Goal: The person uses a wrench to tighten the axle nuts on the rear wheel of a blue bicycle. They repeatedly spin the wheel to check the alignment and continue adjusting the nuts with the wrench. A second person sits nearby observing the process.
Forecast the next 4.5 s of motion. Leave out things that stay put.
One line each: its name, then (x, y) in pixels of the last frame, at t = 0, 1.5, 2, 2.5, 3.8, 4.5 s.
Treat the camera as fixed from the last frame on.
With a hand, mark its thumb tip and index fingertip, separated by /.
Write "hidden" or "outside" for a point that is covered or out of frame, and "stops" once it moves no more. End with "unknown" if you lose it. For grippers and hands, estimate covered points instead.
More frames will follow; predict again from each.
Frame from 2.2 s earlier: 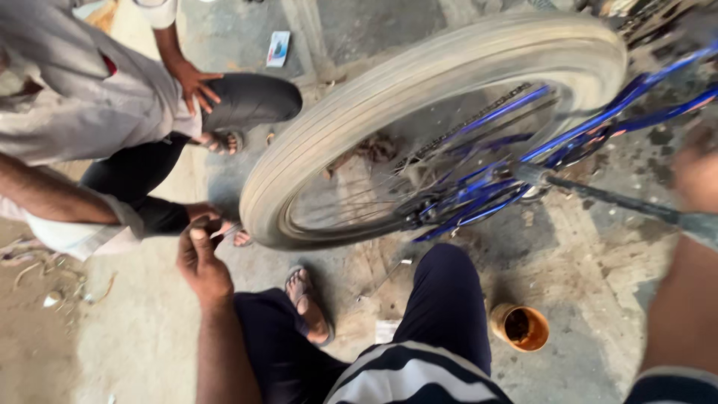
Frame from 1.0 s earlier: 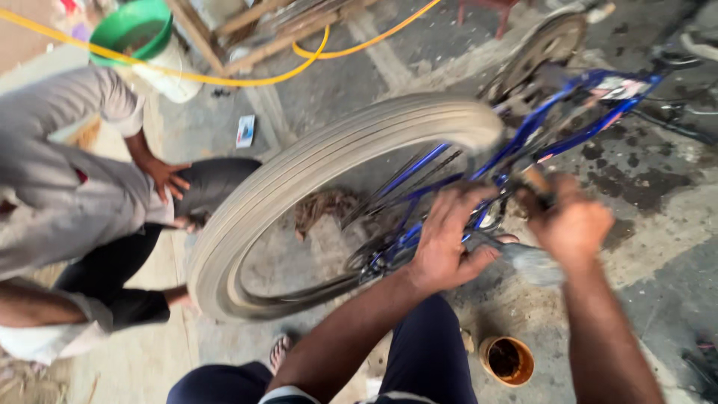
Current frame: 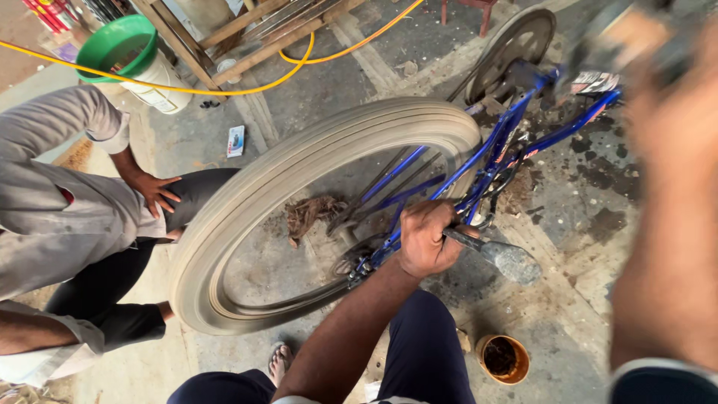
bicycle rear wheel with knobby tire: (325, 218) (332, 219) (327, 220) hidden (336, 220) (365, 184)
bicycle pedal with orange reflector: (639, 45) (676, 66) (520, 207) hidden (675, 30) hidden
left hand: (479, 226)/(447, 227) (479, 229)/(445, 234) (483, 235)/(445, 235) (484, 227)/(450, 234) (489, 221)/(452, 229) (507, 201)/(487, 191)
right hand: (610, 69)/(647, 68) (655, 92)/(671, 96) (539, 199)/(556, 194) unknown

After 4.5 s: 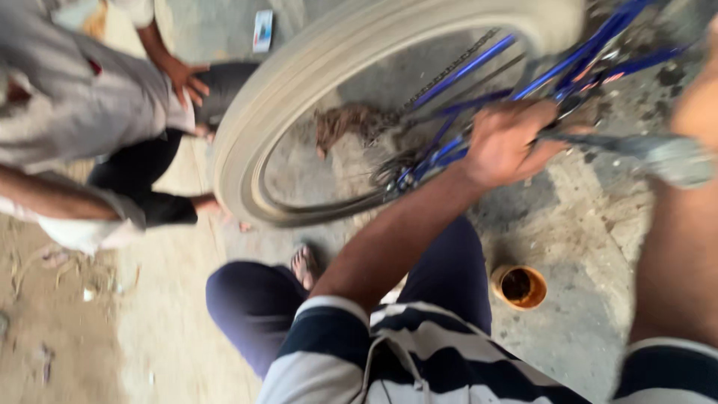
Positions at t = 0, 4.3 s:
bicycle rear wheel with knobby tire: (393, 107) (349, 148)
left hand: (569, 138)/(547, 124) (268, 210)/(221, 183)
right hand: (689, 37)/(696, 27) (448, 199)/(452, 193)

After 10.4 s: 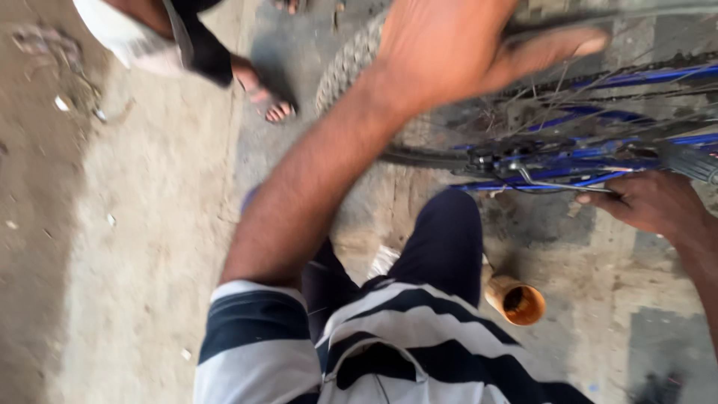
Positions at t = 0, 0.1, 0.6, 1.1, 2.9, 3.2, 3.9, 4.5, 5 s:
bicycle rear wheel with knobby tire: hidden (560, 81) (567, 166) (567, 166) (567, 166) (567, 166) (591, 163) (576, 163) (585, 118)
long silver wrench: (567, 187) (577, 195) (522, 236) hidden hidden hidden (429, 283) (403, 266) (403, 266)
right hand: (592, 205)/(613, 197) (596, 214)/(611, 207) (538, 265)/(548, 254) (600, 214)/(599, 218) unknown

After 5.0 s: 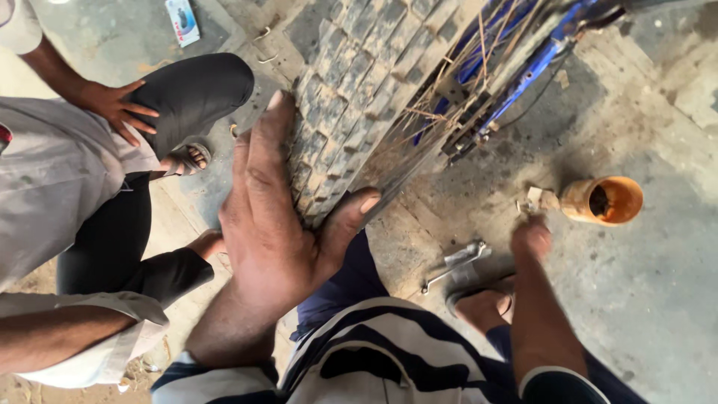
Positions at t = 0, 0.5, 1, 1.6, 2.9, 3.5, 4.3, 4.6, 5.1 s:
bicycle rear wheel with knobby tire: (398, 95) (389, 104) (386, 102) (395, 97) (404, 99) (401, 96) (363, 124) stops
small thin metal spanner: hidden (477, 146) (477, 136) (486, 143) (483, 139) (490, 136) (495, 131) (460, 183) (428, 184)
left hand: (378, 201)/(267, 110) (380, 194)/(277, 101) (385, 194)/(275, 97) (386, 209)/(273, 107) (409, 186)/(298, 78) (408, 191)/(295, 73) (433, 326)/(433, 298) (435, 213)/(431, 201) (419, 182)/(426, 185)
right hand: (526, 216)/(533, 216) (477, 151)/(482, 144) (475, 139)/(477, 134) (489, 147)/(488, 138) (489, 138)/(488, 136) (493, 139)/(485, 137) (481, 146)/(482, 144) (454, 185)/(457, 181) (434, 174)/(439, 169)

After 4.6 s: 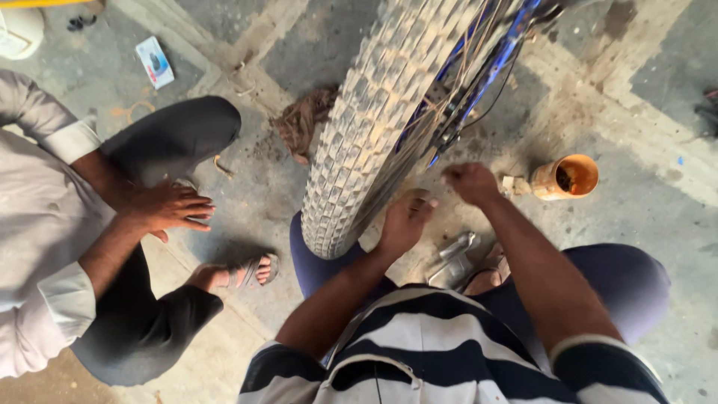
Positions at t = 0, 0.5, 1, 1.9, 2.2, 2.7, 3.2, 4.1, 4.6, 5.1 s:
small thin metal spanner: (447, 177) (421, 181) (421, 171) (426, 160) (426, 159) (426, 161) (425, 161) (437, 166) (440, 159) (439, 159)
left hand: (434, 204)/(428, 195) (412, 181)/(418, 183) (417, 176)/(420, 175) (422, 173)/(424, 172) (420, 170)/(422, 178) (420, 173)/(422, 173) (421, 169)/(425, 173) (430, 154)/(432, 150) (430, 149)/(434, 149) (430, 148)/(433, 146)
right hand: (442, 180)/(444, 176) (426, 170)/(429, 165) (422, 162)/(418, 160) (427, 162)/(425, 156) (428, 162)/(426, 157) (426, 162)/(424, 157) (428, 160)/(424, 159) (440, 170)/(443, 168) stops

